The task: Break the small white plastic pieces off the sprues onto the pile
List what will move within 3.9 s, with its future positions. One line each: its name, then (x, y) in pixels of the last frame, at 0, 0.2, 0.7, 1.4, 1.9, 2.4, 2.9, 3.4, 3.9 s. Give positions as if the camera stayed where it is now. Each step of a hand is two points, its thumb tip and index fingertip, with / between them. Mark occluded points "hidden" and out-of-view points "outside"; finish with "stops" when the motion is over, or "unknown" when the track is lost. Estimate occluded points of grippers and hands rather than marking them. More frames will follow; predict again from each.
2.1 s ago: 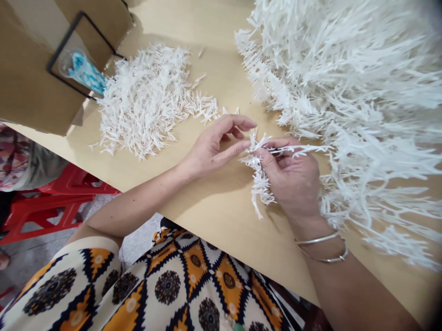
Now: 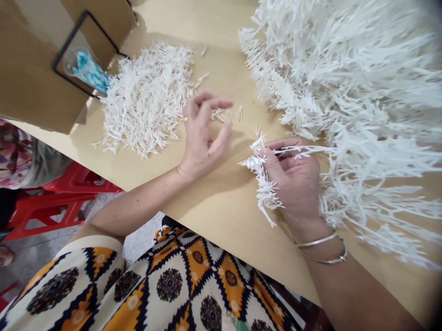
white branched plastic sprue: (262, 160) (264, 161) (257, 170) (261, 158) (266, 157) (270, 159) (268, 152) (266, 156) (273, 153)
left hand: (240, 125)/(234, 107) (265, 151)/(255, 144) (219, 114)/(224, 109) (253, 135)/(245, 141) (262, 155)/(262, 150) (267, 156)/(262, 155) (248, 137)/(248, 124) (263, 147)/(254, 149) (257, 139)/(255, 139)
right hand: (260, 150)/(268, 150) (257, 151)/(267, 150) (253, 157)/(261, 157) (260, 150)/(268, 148) (255, 151)/(274, 145) (268, 145)/(284, 145) (268, 145)/(281, 142) (264, 148)/(275, 147) (277, 143)/(297, 141)

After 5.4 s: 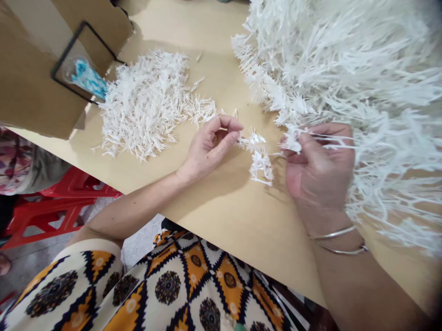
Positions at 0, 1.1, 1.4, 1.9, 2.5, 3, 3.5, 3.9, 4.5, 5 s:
white branched plastic sprue: (269, 150) (265, 156) (264, 155) (265, 156) (285, 161) (271, 155) (269, 157) (269, 157) (278, 159) (270, 155)
left hand: (241, 132)/(238, 128) (261, 151)/(247, 147) (257, 149)/(249, 148) (257, 143)/(246, 142) (266, 181)/(263, 177) (258, 149)/(250, 140) (261, 152)/(254, 138) (255, 145)/(251, 146) (234, 129)/(235, 121) (258, 150)/(259, 133)
right hand: (294, 138)/(313, 133) (265, 146)/(275, 147) (258, 149)/(274, 134) (264, 147)/(275, 147) (287, 133)/(303, 135) (267, 144)/(276, 145) (258, 150)/(266, 145) (262, 149)/(270, 145) (271, 144)/(286, 137) (258, 149)/(273, 143)

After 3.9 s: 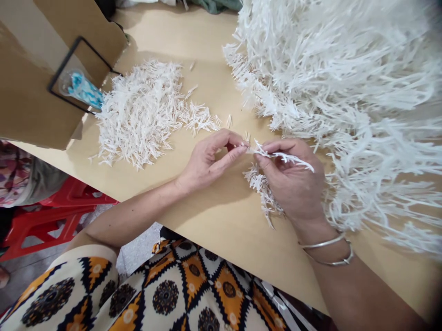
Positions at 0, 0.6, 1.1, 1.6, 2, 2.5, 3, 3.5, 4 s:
white branched plastic sprue: (262, 164) (273, 164) (264, 161) (262, 162) (257, 163) (275, 161) (261, 164) (258, 164) (252, 165)
left hand: (248, 152)/(245, 153) (227, 137)/(227, 129) (252, 157)/(252, 140) (250, 157)/(241, 158) (246, 160)/(238, 163) (220, 132)/(218, 128) (250, 155)/(240, 155) (258, 160)/(242, 159) (243, 163)/(236, 165)
right hand: (256, 156)/(264, 151) (265, 150)/(278, 143) (252, 156)/(266, 149) (252, 155)/(262, 150) (250, 158)/(257, 153) (269, 147)/(284, 142) (252, 154)/(263, 150) (251, 158)/(255, 155) (250, 163)/(249, 156)

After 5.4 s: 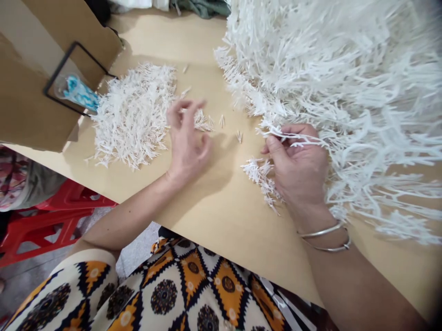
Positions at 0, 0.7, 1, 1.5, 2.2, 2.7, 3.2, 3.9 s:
white branched plastic sprue: (268, 160) (262, 174) (259, 173) (259, 173) (238, 143) (243, 146) (247, 157) (247, 154)
left hand: (216, 131)/(209, 104) (242, 171)/(239, 169) (242, 161)/(238, 159) (241, 158)/(239, 154) (219, 123)/(222, 134) (221, 127)/(224, 123) (236, 149)/(229, 145) (233, 149)/(236, 144)
right hand: (266, 137)/(278, 135) (286, 156)/(270, 148) (270, 159)/(271, 141) (278, 193)/(246, 169) (220, 156)/(235, 119) (235, 142)/(238, 137) (230, 152)/(229, 153) (230, 149)/(231, 150)

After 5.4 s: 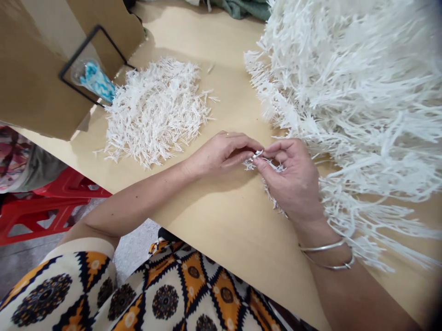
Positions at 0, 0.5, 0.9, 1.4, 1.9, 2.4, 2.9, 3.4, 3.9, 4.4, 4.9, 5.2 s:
white branched plastic sprue: (264, 165) (263, 167) (259, 171) (271, 166) (265, 168) (267, 170) (270, 170) (258, 178) (274, 170) (272, 170) (266, 174) (270, 170)
left hand: (258, 155)/(261, 153) (251, 151)/(248, 153) (218, 119)/(221, 120) (258, 154)/(261, 151) (249, 144)/(244, 146) (242, 141)/(251, 141) (254, 160)/(251, 159) (225, 128)/(225, 130) (255, 154)/(260, 154) (250, 154)/(247, 155) (221, 124)/(225, 124) (244, 145)/(259, 139)
right hand: (255, 159)/(267, 151) (254, 160)/(257, 158) (251, 164)/(253, 164) (262, 154)/(267, 151) (255, 160)/(259, 159) (257, 158)/(262, 159) (258, 156)/(263, 157) (249, 165)/(253, 165) (264, 154)/(266, 152) (261, 155)/(266, 156) (258, 159)/(263, 159) (263, 154)/(267, 154)

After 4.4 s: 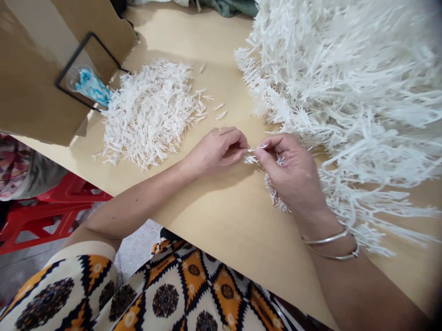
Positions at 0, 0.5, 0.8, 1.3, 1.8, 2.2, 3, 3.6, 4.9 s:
white branched plastic sprue: (267, 165) (261, 170) (265, 166) (258, 172) (271, 165) (268, 164) (260, 166) (258, 170) (270, 166)
left hand: (245, 151)/(242, 151) (215, 123)/(220, 122) (238, 142)/(252, 136) (228, 131)/(224, 136) (238, 136)/(242, 128) (252, 149)/(245, 148) (252, 153)/(244, 149) (212, 122)/(218, 117) (222, 125)/(221, 99)
right hand: (255, 151)/(259, 151) (252, 155)/(257, 155) (257, 150)/(261, 150) (247, 159)/(248, 161) (265, 143)/(269, 142) (266, 144)/(269, 142) (250, 151)/(260, 146) (252, 154)/(260, 146) (263, 145)/(276, 139)

